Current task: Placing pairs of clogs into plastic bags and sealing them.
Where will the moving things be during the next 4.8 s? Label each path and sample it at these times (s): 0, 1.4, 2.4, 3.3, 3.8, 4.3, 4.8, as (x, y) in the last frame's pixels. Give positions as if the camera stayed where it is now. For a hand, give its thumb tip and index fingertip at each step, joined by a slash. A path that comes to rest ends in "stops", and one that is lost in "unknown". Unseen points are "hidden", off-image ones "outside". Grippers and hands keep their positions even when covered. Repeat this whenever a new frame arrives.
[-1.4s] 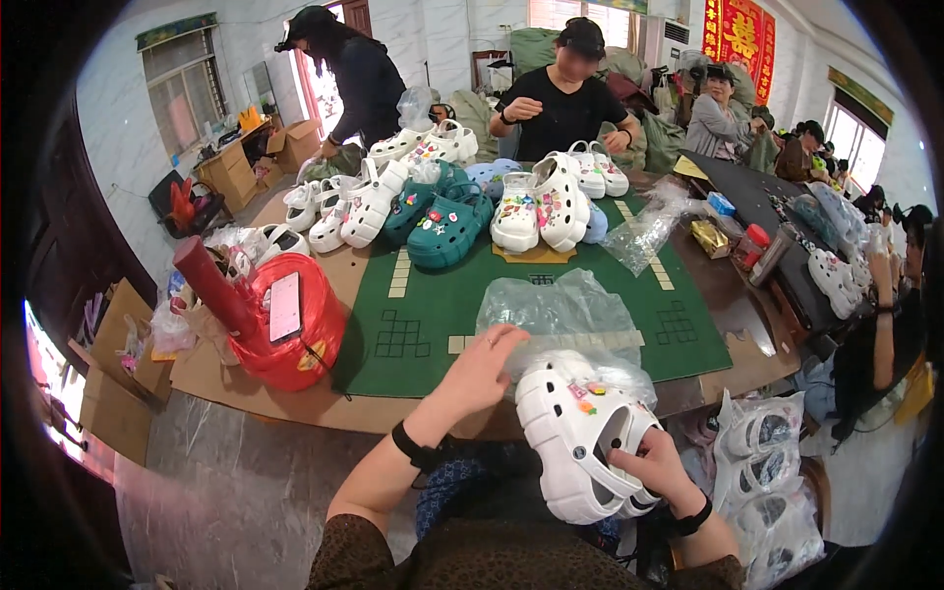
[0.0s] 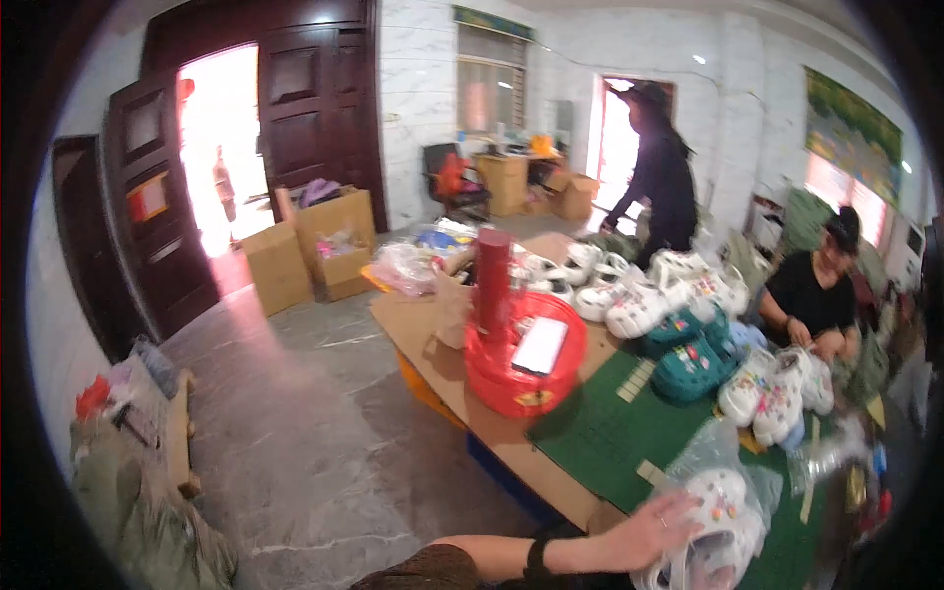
pair of white clogs with charms: (708, 531) (700, 474) (702, 483) (714, 488) (711, 490) (731, 503) hidden
clear plastic bag: (715, 499) (739, 495) (739, 495) (722, 502) (714, 506) (729, 513) hidden
left hand: (668, 540)/(697, 522) (606, 513)/(641, 468) (565, 480)/(591, 444) (634, 537)/(642, 481) (625, 523)/(635, 480) (624, 513)/(634, 475) (621, 511)/(635, 486)
right hand: (672, 529)/(681, 522) (686, 487)/(708, 491) outside/(744, 566) (704, 561)/(764, 538) (630, 527)/(693, 497) (649, 540)/(695, 525) unknown

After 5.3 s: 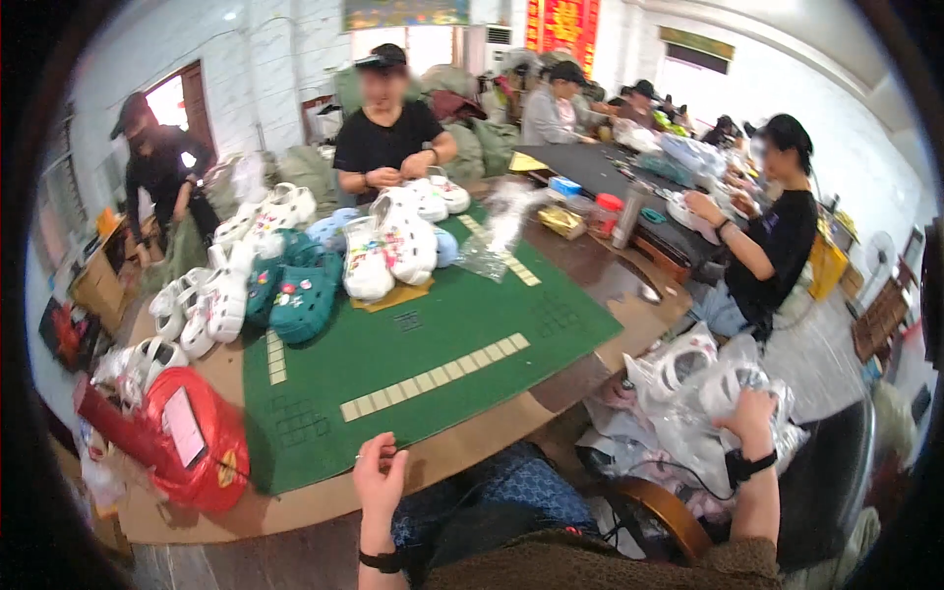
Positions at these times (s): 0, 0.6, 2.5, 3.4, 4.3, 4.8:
pair of teal clogs with charms: (293, 285) (293, 285) (302, 367) (430, 369) stops
clear plastic bag with barcode label: (268, 245) (268, 245) (310, 318) (475, 368) (484, 359) (469, 356)
left hand: (402, 454)/(390, 437) (408, 455)/(395, 438) (284, 351)/(288, 346) (430, 438)/(394, 388) (464, 435)/(416, 396) (484, 414)/(448, 384)
right hand: (713, 426)/(745, 398) (589, 437)/(597, 402) (482, 427)/(486, 421) (508, 390)/(519, 362) (496, 378)/(509, 346) (470, 380)/(475, 372)

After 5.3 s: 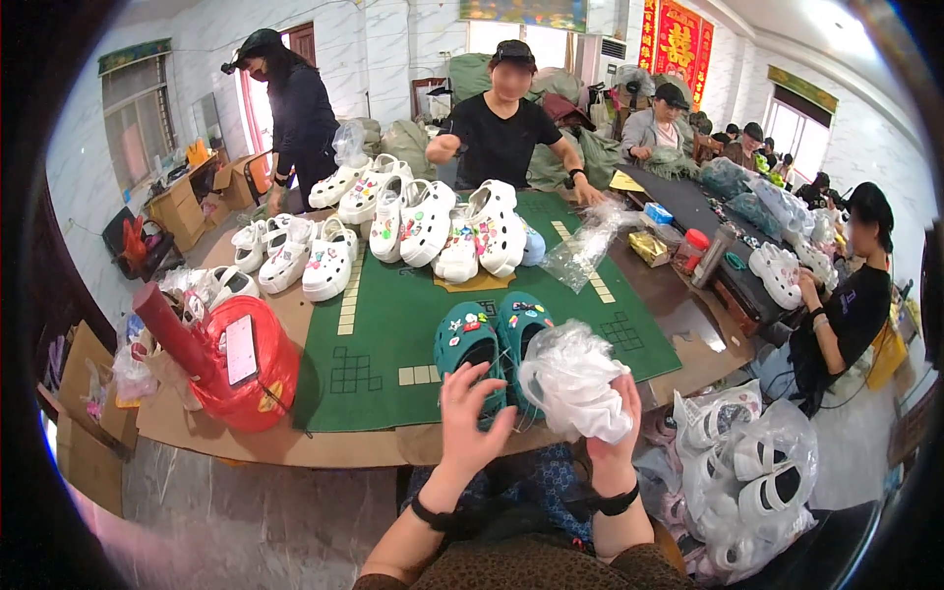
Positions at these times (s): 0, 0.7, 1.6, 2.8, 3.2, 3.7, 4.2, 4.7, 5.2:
pair of teal clogs with charms: (496, 351) (496, 351) (496, 351) (496, 351) (496, 351) (496, 351) (496, 351) (509, 355) (591, 360)
clear plastic bag with barcode label: (575, 381) (475, 428) (535, 443) (459, 398) (474, 368) (442, 366) (415, 359) (408, 365) (420, 311)
left hand: (515, 412)/(498, 385) (396, 418)/(398, 392) (405, 535)/(422, 442) (305, 349)/(310, 344) (362, 356)/(355, 347) (351, 405)/(336, 389) (379, 440)/(366, 402) (346, 417)/(338, 390) (430, 398)/(428, 375)
right hand: (625, 369)/(608, 371) (555, 426)/(537, 406) (637, 378)/(647, 376) (558, 406)/(550, 401) (573, 371)/(562, 365) (528, 362)/(530, 344) (472, 354)/(476, 334) (489, 372)/(523, 355) (609, 379)/(612, 367)

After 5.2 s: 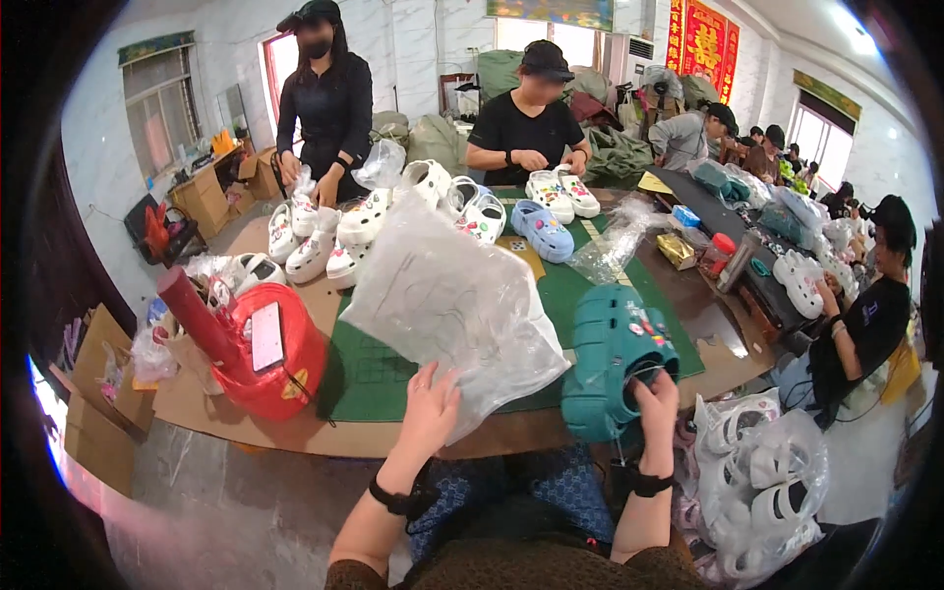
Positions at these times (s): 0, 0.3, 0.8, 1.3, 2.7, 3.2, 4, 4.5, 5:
pair of teal clogs with charms: (617, 361) (671, 387) (550, 404) (518, 337) (573, 454) (577, 438) (546, 435) (535, 446) (523, 446)
clear plastic bag with barcode label: (450, 307) (511, 374) (502, 311) (466, 375) (521, 332) (491, 345) (467, 353) (476, 344) (463, 350)
left hand: (456, 393)/(455, 370) (511, 406)/(508, 385) (508, 407)/(506, 366) (490, 435)/(483, 413) (503, 391)/(509, 376) (512, 415)/(529, 394) (525, 426)/(549, 406) (437, 401)/(447, 380) (439, 437)/(439, 412)
right hand: (632, 381)/(636, 369) (688, 419)/(697, 393) (574, 410)/(569, 390) (532, 347)/(551, 340) (603, 459)/(599, 432) (588, 460)/(592, 424) (548, 460)/(555, 420) (555, 459)/(561, 425) (550, 451)/(559, 414)

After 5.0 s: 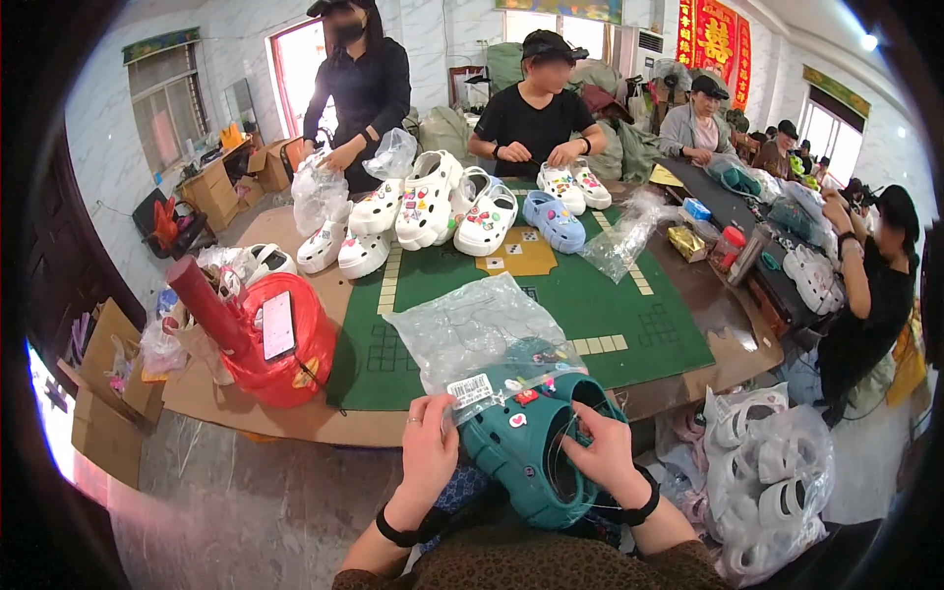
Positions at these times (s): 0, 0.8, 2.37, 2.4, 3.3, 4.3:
pair of teal clogs with charms: (537, 431) (505, 393) (509, 384) (513, 382) (528, 373) (525, 342)
clear plastic bag with barcode label: (475, 336) (464, 323) (500, 318) (504, 317) (511, 330) (510, 337)
left hand: (450, 424)/(450, 399) (437, 418)/(436, 398) (494, 477)/(443, 395) (495, 477)/(445, 395) (494, 466)/(444, 397) (471, 395)/(442, 373)
right hand: (561, 439)/(571, 402) (502, 424)/(524, 380) (570, 377)/(566, 370) (572, 377)/(568, 371) (578, 394)/(580, 378) (555, 391)/(579, 360)

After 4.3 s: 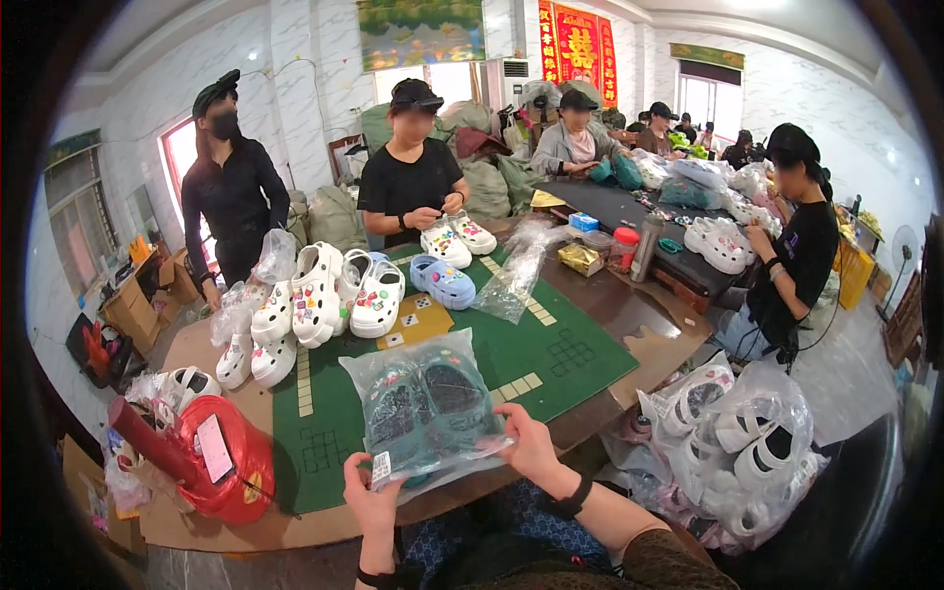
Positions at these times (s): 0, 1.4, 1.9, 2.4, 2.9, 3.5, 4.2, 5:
clear plastic bag with barcode label: (422, 410) (436, 423) (435, 424) (433, 421) (433, 418) (427, 425) (444, 415) (436, 419)
left hand: (405, 472)/(371, 459) (389, 509)/(367, 490) (368, 513)/(352, 488) (520, 518)/(523, 485) (529, 486)/(537, 472) (518, 483)/(518, 478) (400, 512)/(396, 505) (406, 480)/(370, 455)
right hand: (481, 447)/(495, 411) (547, 458)/(549, 452) (552, 454)/(550, 470) (537, 467)/(532, 482) (546, 464)/(548, 482) (533, 466)/(546, 481) (565, 431)/(577, 447) (525, 420)/(537, 396)

